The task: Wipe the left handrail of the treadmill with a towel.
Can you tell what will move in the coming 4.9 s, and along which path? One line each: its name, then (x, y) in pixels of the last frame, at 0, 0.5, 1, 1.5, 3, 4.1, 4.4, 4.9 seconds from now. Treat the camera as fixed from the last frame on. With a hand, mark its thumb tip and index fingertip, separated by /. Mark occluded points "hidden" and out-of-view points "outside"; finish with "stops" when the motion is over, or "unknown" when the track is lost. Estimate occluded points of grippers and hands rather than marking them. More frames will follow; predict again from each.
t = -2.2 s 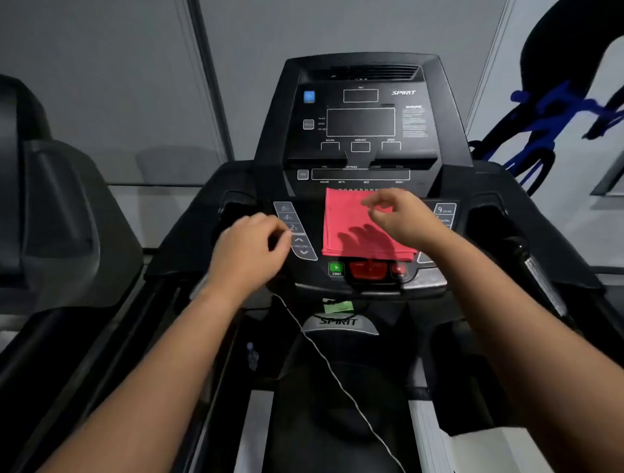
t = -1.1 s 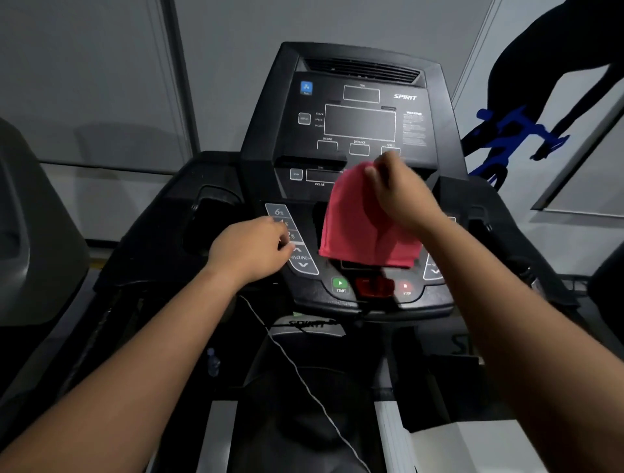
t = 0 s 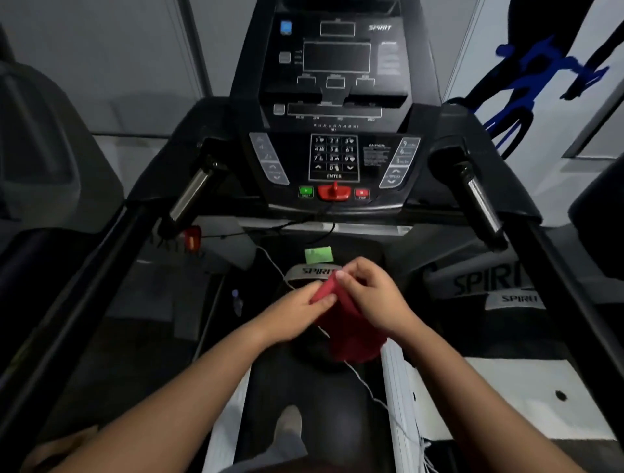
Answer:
pink towel: (348, 322) (290, 338) (229, 358) (167, 381) outside outside outside outside
left hand: (337, 296)/(341, 295) (299, 317)/(296, 308) (172, 350)/(175, 355) (18, 354)/(23, 360) outside outside outside outside
right hand: (335, 274)/(338, 281) (272, 357)/(272, 343) (213, 353)/(219, 359) (144, 381)/(148, 388) outside outside outside outside

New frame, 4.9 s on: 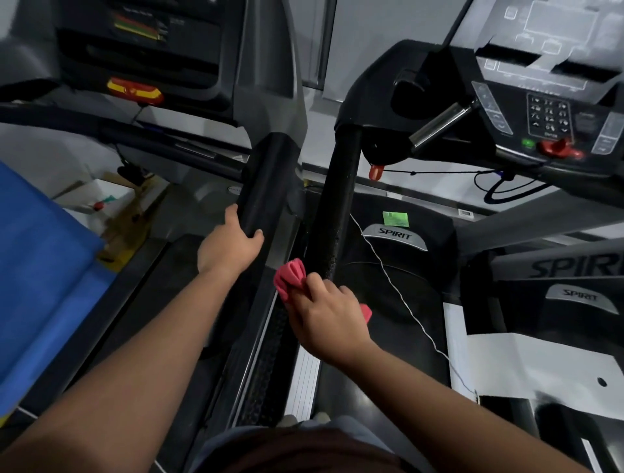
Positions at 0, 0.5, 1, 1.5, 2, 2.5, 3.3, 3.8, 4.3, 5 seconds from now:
pink towel: (294, 282) (292, 297) (300, 310) (302, 320) (289, 306) (300, 310) (299, 316) (284, 319) (280, 331) (291, 309)
left hand: (256, 228)/(229, 203) (257, 228)/(231, 204) (256, 239)/(225, 208) (256, 244)/(224, 216) (257, 243)/(228, 222) (262, 253)/(224, 221) (260, 251)/(224, 221) (259, 253)/(224, 222) (259, 252)/(225, 224) (258, 252)/(225, 227)
right hand: (290, 304)/(300, 298) (292, 315)/(298, 306) (304, 330)/(299, 309) (309, 332)/(307, 316) (290, 326)/(295, 312) (278, 341)/(284, 324) (297, 330)/(305, 321) (287, 345)/(293, 334) (287, 348)/(288, 342) (292, 337)/(302, 326)

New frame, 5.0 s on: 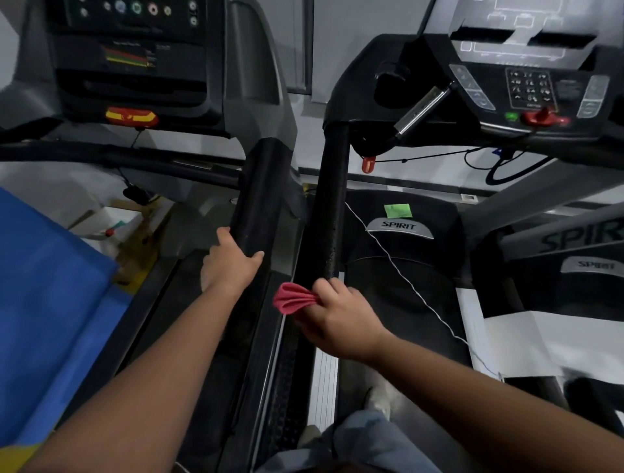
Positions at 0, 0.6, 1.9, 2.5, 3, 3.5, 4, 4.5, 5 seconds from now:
pink towel: (296, 299) (285, 297) (296, 306) (335, 317) (322, 334) (331, 284) (316, 303) (303, 284) (308, 294)
right hand: (300, 326)/(309, 315) (286, 320)/(289, 305) (287, 324)/(301, 312) (341, 299)/(335, 296) (330, 295)/(312, 297) (319, 283)/(331, 285) (273, 305)/(287, 289) (300, 295)/(312, 288) (285, 297)/(300, 289)

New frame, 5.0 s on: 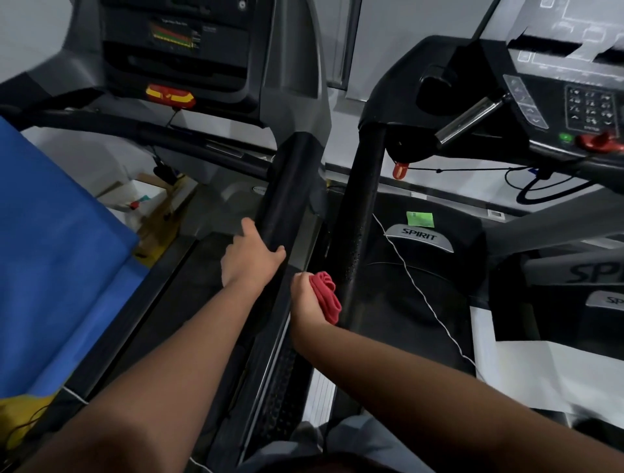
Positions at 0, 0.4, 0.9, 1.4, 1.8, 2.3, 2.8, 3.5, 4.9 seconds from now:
pink towel: (326, 297) (328, 293) (327, 290) (325, 302) (310, 304) (325, 301) (340, 301) (328, 287) (345, 329)
left hand: (282, 246)/(252, 226) (282, 246)/(250, 226) (281, 246)/(252, 229) (281, 245)/(250, 226) (278, 245)/(249, 225) (280, 245)/(249, 228) (280, 245)/(250, 229) (280, 239)/(250, 228) (253, 225)/(252, 233)
right hand: (301, 297)/(319, 291) (297, 314)/(308, 301) (322, 306)/(329, 296) (309, 313)/(315, 302) (305, 337)/(308, 314) (318, 319)/(328, 288) (296, 316)/(297, 300) (318, 305)/(328, 291) (359, 299)/(356, 286)

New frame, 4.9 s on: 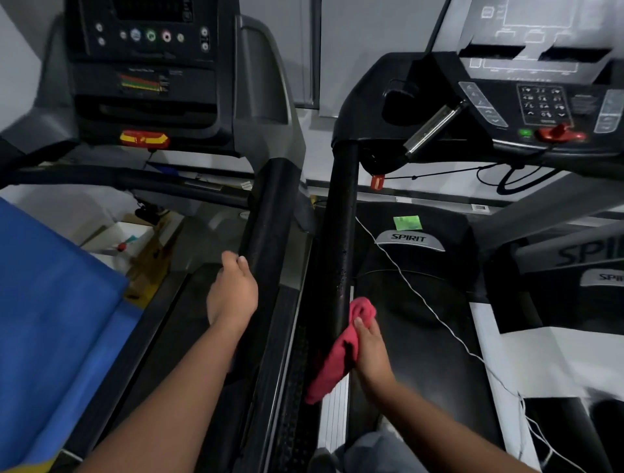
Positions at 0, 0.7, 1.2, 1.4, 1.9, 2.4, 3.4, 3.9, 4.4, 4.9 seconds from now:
pink towel: (342, 349) (339, 326) (325, 320) (317, 330) (326, 332) (328, 325) (330, 360) (334, 372) (347, 329) (356, 317)
left hand: (237, 257)/(237, 265) (231, 258)/(231, 265) (231, 260)/(230, 272) (236, 260)/(232, 277) (236, 259)/(228, 272) stops
right hand: (352, 316)/(348, 303) (335, 346)/(325, 330) (299, 346)/(303, 331) (318, 329)/(319, 316) (281, 349)/(278, 324) (332, 329)/(326, 316) (338, 309)/(323, 313) (326, 319)/(305, 330) (340, 304)/(342, 299) (304, 353)/(306, 339)

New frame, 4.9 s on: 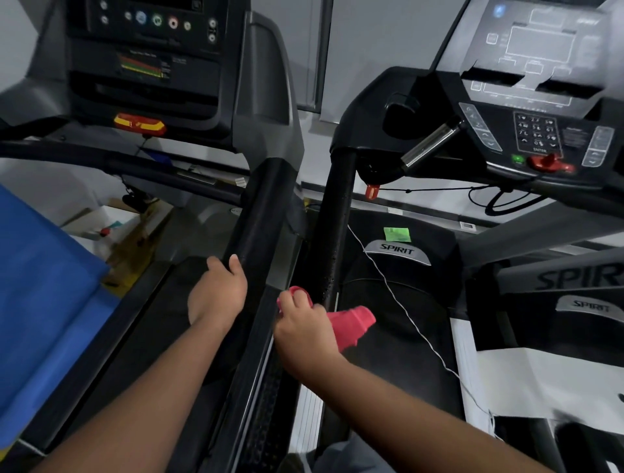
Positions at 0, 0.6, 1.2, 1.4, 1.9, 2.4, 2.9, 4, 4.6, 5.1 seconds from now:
pink towel: (340, 326) (338, 312) (328, 314) (332, 313) (300, 312) (313, 320) (309, 319) (334, 316) (328, 299) (334, 315)
right hand: (284, 358)/(288, 344) (274, 324)/(278, 313) (296, 332)/(287, 319) (271, 328)/(273, 302) (308, 336)/(296, 311) (266, 351)/(261, 321) (285, 356)/(277, 345) (288, 338)/(286, 309) (325, 306)/(318, 307) (272, 336)/(272, 307)

